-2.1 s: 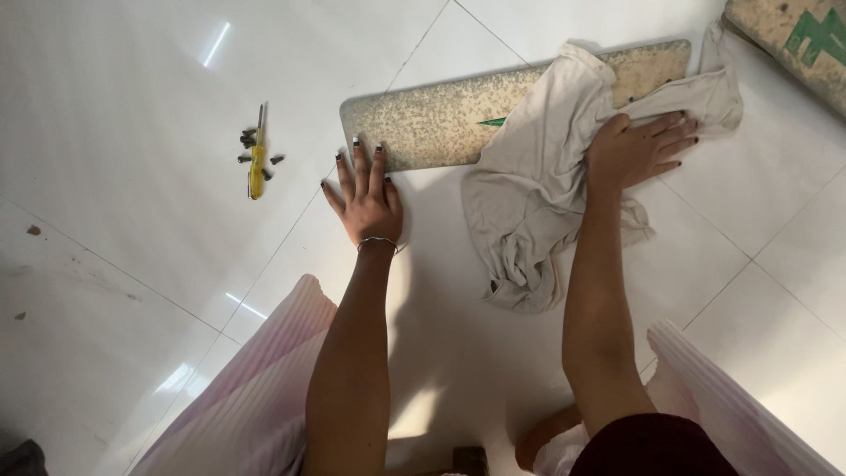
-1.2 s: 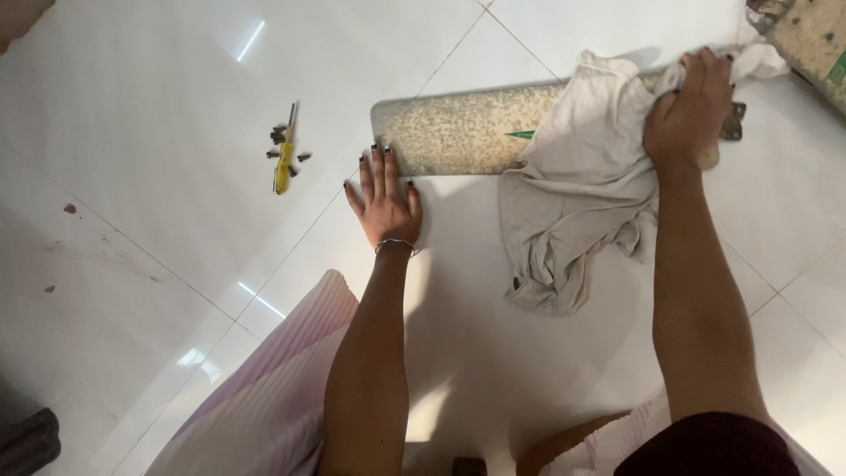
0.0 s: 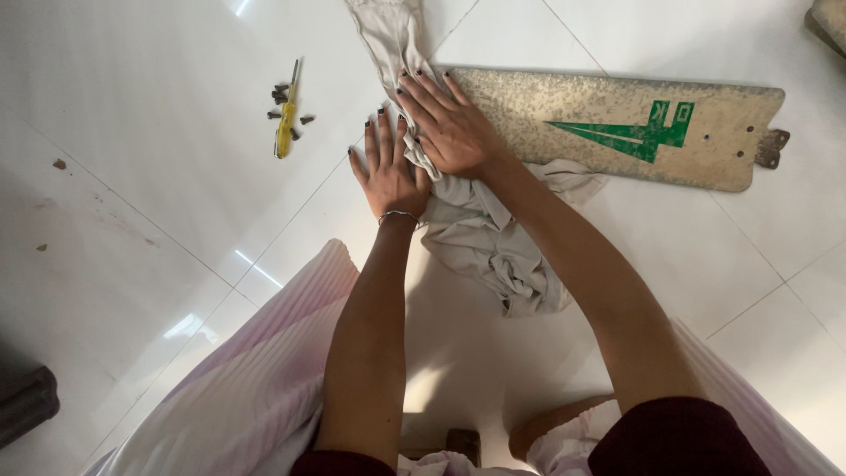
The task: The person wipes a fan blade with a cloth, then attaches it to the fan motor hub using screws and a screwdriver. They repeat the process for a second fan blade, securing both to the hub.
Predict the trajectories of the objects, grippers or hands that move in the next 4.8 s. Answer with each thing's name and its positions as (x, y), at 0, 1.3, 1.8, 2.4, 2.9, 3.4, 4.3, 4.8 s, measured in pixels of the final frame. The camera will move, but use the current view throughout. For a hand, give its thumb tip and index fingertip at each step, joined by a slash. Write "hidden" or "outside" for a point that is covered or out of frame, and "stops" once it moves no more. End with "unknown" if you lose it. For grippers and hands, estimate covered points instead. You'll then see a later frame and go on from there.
off-white cloth: (469, 212) (542, 177) (588, 169) (562, 183) (609, 165) (569, 162) (532, 166) (598, 162)
right hand: (420, 136)/(404, 91) (572, 99)/(595, 62) (684, 110)/(736, 89) (612, 103)/(666, 82) (713, 113)/(774, 103) (656, 112)/(708, 81) (563, 119)/(590, 94) (653, 110)/(704, 90)

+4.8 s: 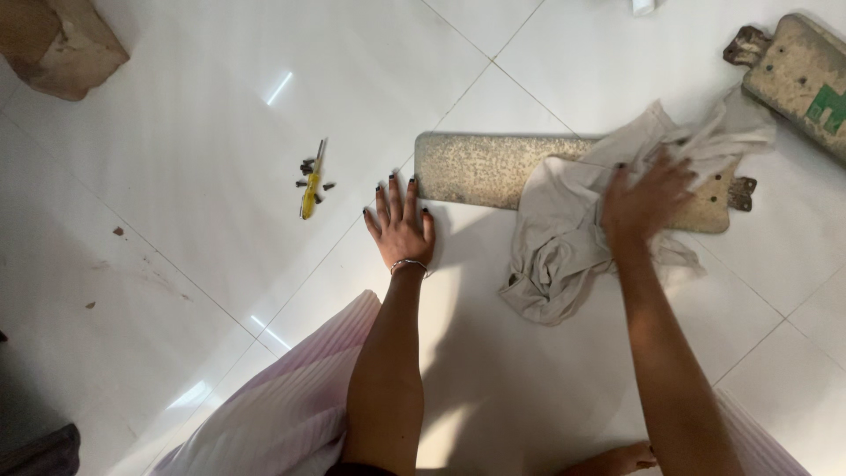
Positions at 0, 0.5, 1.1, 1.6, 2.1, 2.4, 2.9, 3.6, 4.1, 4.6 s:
off-white cloth: (588, 212) (642, 212) (639, 199) (544, 204) (468, 182) (447, 204) (501, 276) stops
speckled fan blade with green logo: (575, 177) (575, 177) (575, 177) (575, 177) (575, 177) (575, 177) (575, 177) (584, 159) outside outside
right hand: (628, 165)/(671, 146) (700, 167)/(741, 145) (708, 170)/(745, 146) (573, 162)/(609, 144) (474, 168)/(482, 140) (420, 203)/(407, 169) (547, 218)/(549, 200) (729, 209)/(730, 206) outside outside

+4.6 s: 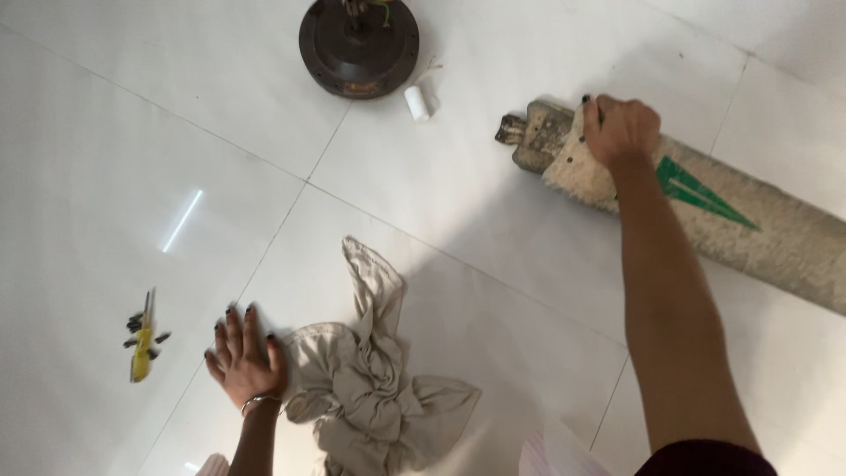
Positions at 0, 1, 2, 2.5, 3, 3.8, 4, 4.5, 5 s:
off-white cloth: (368, 383) (372, 380) (161, 133) stops
speckled fan blade with green logo: (707, 209) (593, 149) (593, 149) (593, 149) (593, 149) (593, 149) (593, 149) (620, 143) (490, 262)
dark brown fan motor hub with rod: (358, 44) (358, 44) (358, 44) (360, 10) (361, 49) (391, 99) (391, 99) (391, 99) (387, 122)
left hand: (270, 336)/(249, 305) (287, 321)/(260, 291) (281, 318)/(256, 287) (279, 316)/(256, 285) (281, 317)/(257, 286) (284, 315)/(260, 286) (314, 302)/(309, 271) (434, 242)/(438, 241) (401, 163)/(410, 173)
right hand: (590, 100)/(602, 127) (395, 408)/(363, 386) (385, 48)/(390, 68) (376, 46)/(395, 55) (407, 85)/(411, 85) (512, 150)/(526, 133) (564, 172)/(578, 131) (599, 100)/(587, 92) (529, 158)/(517, 154)

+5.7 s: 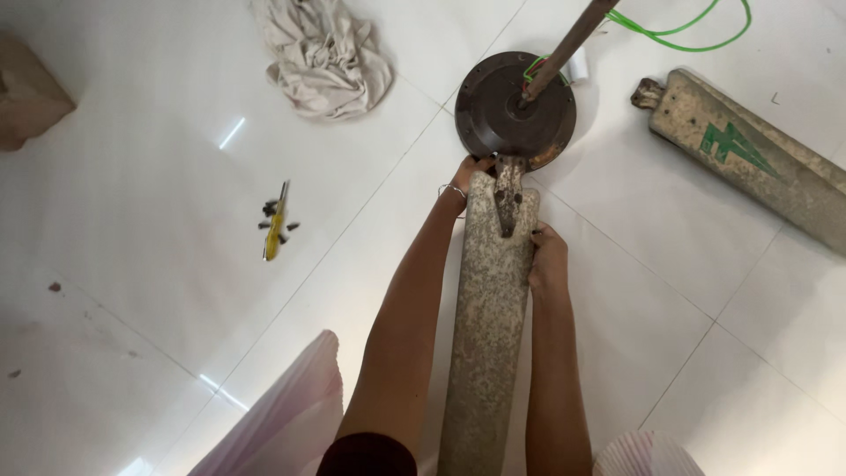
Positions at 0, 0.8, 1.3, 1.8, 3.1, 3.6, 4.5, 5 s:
speckled fan blade with green logo: (489, 317) (467, 310) (479, 311) stops
dark brown fan motor hub with rod: (516, 111) (515, 135) stops
yellow screwdriver: (276, 225) (276, 225) (276, 225) (270, 227) (246, 227) (250, 226) stops
left hand: (489, 160)/(490, 161) (396, 231)/(401, 229) (357, 231)/(353, 219) (281, 258)/(268, 253) (257, 260)/(252, 253) stops
right hand: (536, 235)/(523, 221) (528, 240)/(526, 229) (466, 245)/(462, 234) (295, 252)/(291, 214) (278, 223)/(275, 191) (289, 224)/(285, 217) (281, 217)/(290, 215) (290, 223)/(295, 221)

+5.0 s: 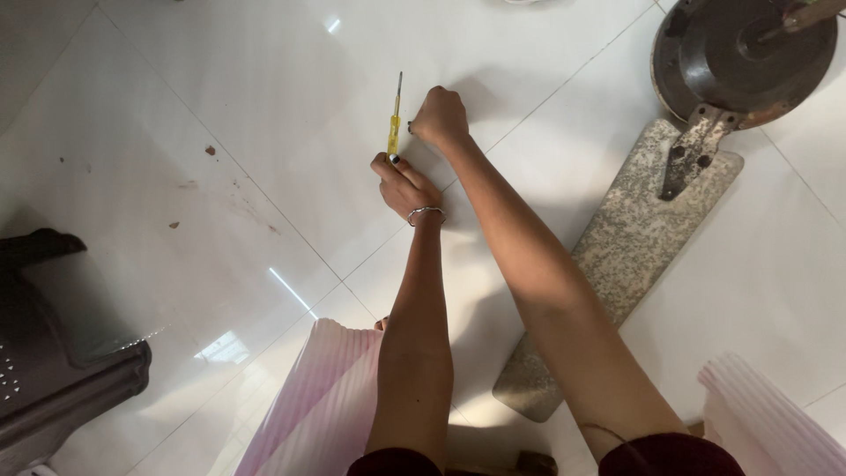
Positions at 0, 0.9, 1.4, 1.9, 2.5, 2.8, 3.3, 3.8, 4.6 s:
yellow screwdriver: (395, 124) (770, 191) stops
bunch of small dark screws: hidden hidden hidden (754, 225) (767, 217) (773, 226) stops
left hand: (396, 161)/(387, 154) (723, 212)/(721, 196) (732, 224)/(731, 190) (649, 185)/(661, 163) (576, 203)/(558, 157) stops
right hand: (421, 128)/(427, 126) (744, 211)/(753, 218) (731, 204)/(745, 216) (733, 219)/(750, 219) (740, 215)/(752, 213) (700, 196)/(704, 196) (690, 182)/(691, 186) (690, 175)/(692, 179) (696, 176)/(701, 179)

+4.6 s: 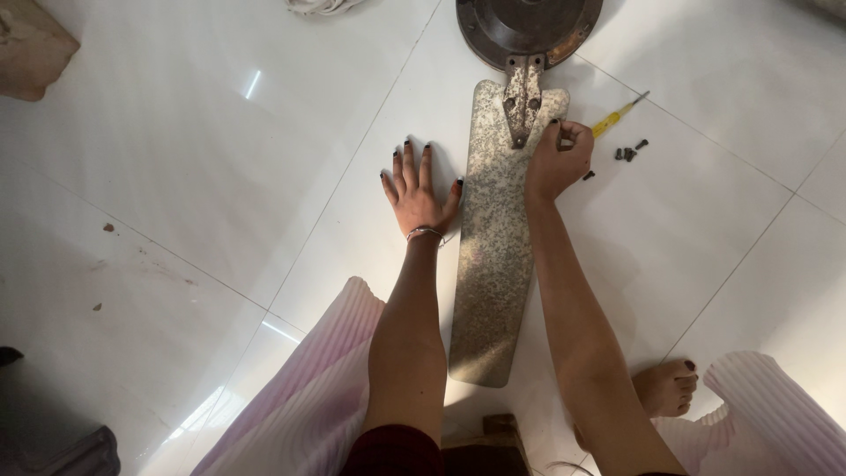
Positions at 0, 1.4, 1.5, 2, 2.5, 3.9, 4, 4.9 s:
right hand: (555, 123)/(561, 125) (559, 121)/(563, 124) (558, 121)/(562, 126) (559, 121)/(562, 126) (557, 125)/(563, 127) (520, 58)/(510, 54) (519, 56)/(510, 59) (513, 60)/(516, 55)

